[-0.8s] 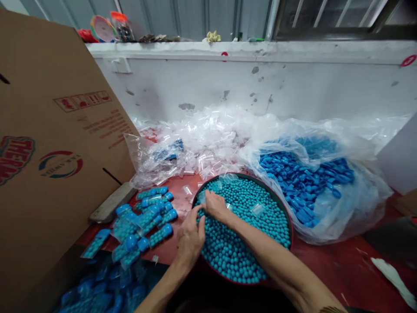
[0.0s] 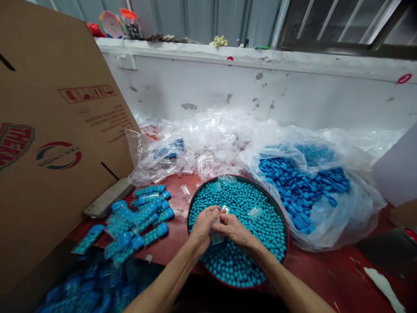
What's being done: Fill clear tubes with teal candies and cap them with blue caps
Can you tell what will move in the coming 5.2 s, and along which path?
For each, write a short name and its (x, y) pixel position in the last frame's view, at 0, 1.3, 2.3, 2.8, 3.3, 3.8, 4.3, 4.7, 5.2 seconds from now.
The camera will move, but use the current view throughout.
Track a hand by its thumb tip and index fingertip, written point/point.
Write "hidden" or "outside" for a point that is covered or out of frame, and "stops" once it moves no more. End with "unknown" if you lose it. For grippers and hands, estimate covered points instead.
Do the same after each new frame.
stack of clear tubes: (216, 235) (211, 234) (217, 218) (225, 225) (223, 226) (222, 224) (226, 222) (223, 217) (224, 226)
left hand: (219, 207)/(218, 206) (215, 223)/(217, 214) (224, 220)/(223, 215) (229, 233)/(230, 224) (228, 236)/(229, 218) (225, 220)/(225, 214) (226, 217)/(226, 211) (223, 220)/(222, 215) (229, 239)/(228, 225)
right hand: (212, 229)/(211, 230) (242, 230)/(239, 216) (232, 201)/(231, 192) (229, 217)/(225, 214) (228, 222)/(224, 223) (230, 226)/(225, 212) (230, 218)/(225, 214) (232, 215)/(229, 210) (231, 229)/(222, 223)

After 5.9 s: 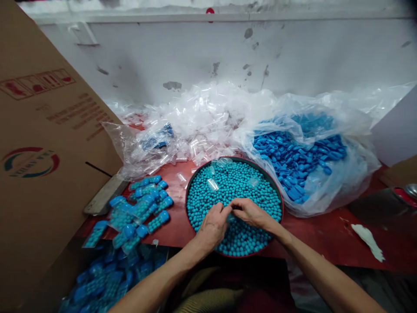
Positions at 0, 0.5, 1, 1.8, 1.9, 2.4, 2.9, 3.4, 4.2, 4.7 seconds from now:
stack of clear tubes: (229, 218) (231, 218) (225, 220) (223, 205) (223, 207) (225, 210) (224, 216) (218, 206) (223, 207) (227, 208)
left hand: (224, 223)/(231, 212) (232, 224)/(229, 210) (224, 224)/(225, 214) (226, 217)/(224, 200) (226, 216)/(225, 202) (227, 222)/(228, 199) (226, 227)/(226, 205) (220, 216)/(217, 197) (226, 219)/(224, 199) (227, 222)/(227, 197)
right hand: (233, 212)/(227, 212) (230, 211)/(228, 215) (210, 186)/(205, 182) (249, 181)/(251, 177) (251, 184)/(253, 179) (232, 208)/(228, 206) (210, 170)/(210, 168) (229, 183)/(228, 182) (224, 195)/(221, 194) (227, 189)/(225, 190)

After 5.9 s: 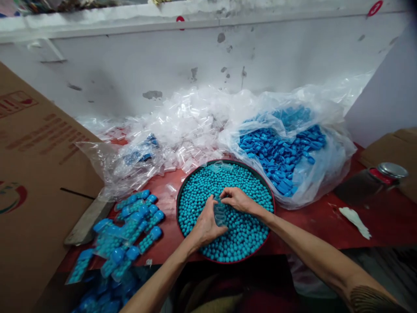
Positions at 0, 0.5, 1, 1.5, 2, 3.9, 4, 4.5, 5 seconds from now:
stack of clear tubes: (220, 215) (224, 208) (227, 207) (224, 217) (202, 217) (222, 196) (222, 196) (220, 198) (219, 201)
left hand: (226, 227)/(215, 195) (230, 225)/(220, 193) (234, 220)/(221, 191) (240, 236)/(211, 193) (206, 225)/(195, 196) (230, 205)/(212, 182) (229, 205)/(212, 183) (230, 210)/(211, 183) (228, 212)/(208, 187)
right hand: (223, 200)/(220, 200) (227, 190)/(222, 186) (228, 185)/(223, 180) (247, 189)/(234, 188) (251, 181)/(250, 177) (232, 172)/(223, 176) (232, 172)/(223, 176) (234, 169)/(220, 174) (226, 192)/(218, 189)

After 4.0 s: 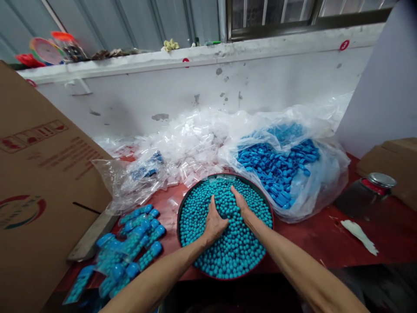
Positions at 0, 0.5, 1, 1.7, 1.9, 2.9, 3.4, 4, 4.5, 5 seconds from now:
handful of blue caps: hidden hidden hidden hidden hidden (248, 155) (247, 157) (232, 178) (240, 197) (240, 197)
left hand: (229, 217)/(212, 195) (230, 222)/(212, 195) (228, 225)/(209, 199) (220, 227)/(219, 221) (218, 225)/(218, 222) unknown
right hand: (231, 185)/(223, 189) (232, 182)/(220, 187) (224, 203)/(217, 201) (225, 225)/(217, 219) (228, 217)/(221, 213) (247, 156)/(244, 156) (244, 157)/(243, 160) (238, 190)/(235, 193) (225, 189)/(222, 183) (243, 200)/(245, 202)

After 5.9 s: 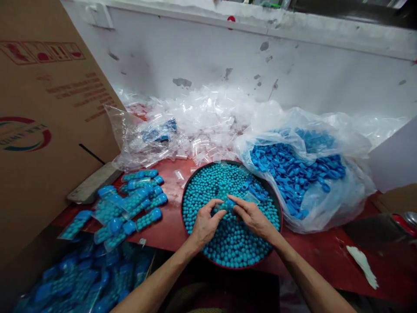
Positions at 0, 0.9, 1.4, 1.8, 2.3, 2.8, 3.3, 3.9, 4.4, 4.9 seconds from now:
clear tube of teal candies: (220, 209) (223, 220) (227, 223) (227, 224) (227, 225) (227, 224) (229, 226) (228, 234) (163, 204) (150, 212)
blue cap: (229, 204) (227, 215) (230, 215) (229, 217) (228, 218) (228, 219) (231, 219) (228, 222) (172, 198) (162, 200)
left hand: (224, 211)/(225, 205) (228, 219)/(231, 208) (234, 232)/(233, 208) (235, 230)/(229, 204) (235, 233)/(230, 203) (234, 230)/(233, 216) (233, 228)/(234, 204) (234, 228)/(235, 221) (174, 202)/(173, 191) (226, 211)/(225, 200)
right hand: (234, 206)/(227, 197) (233, 210)/(230, 216) (233, 219)/(235, 217) (235, 221)/(230, 217) (236, 226)/(228, 223) (240, 229)/(230, 219) (229, 246)/(229, 210) (223, 247)/(229, 216) (252, 208)/(248, 199) (246, 196)/(245, 193)

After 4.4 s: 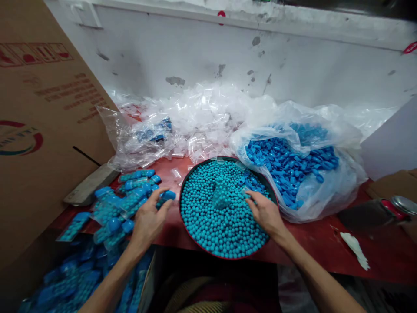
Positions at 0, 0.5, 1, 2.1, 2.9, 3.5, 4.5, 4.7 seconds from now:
clear tube of teal candies: (160, 202) (148, 210) stops
clear tube of teal candies: (220, 203) (222, 198) (220, 200) (215, 213) (218, 209) stops
blue cap: (169, 196) (159, 197) stops
blue cap: hidden (245, 188) (251, 192) hidden (238, 202) (236, 206) (230, 202) (227, 209)
left hand: (171, 199)/(170, 188) (223, 206)/(221, 196) (222, 204)/(219, 200) (222, 210)/(222, 208) (224, 209)/(225, 201) stops
right hand: (247, 201)/(243, 193) (242, 191)/(241, 188) (247, 197)/(246, 189) (253, 217)/(244, 216) (245, 202)/(237, 199) (239, 209)/(235, 206) (244, 209)/(231, 202) (243, 213)/(230, 207)

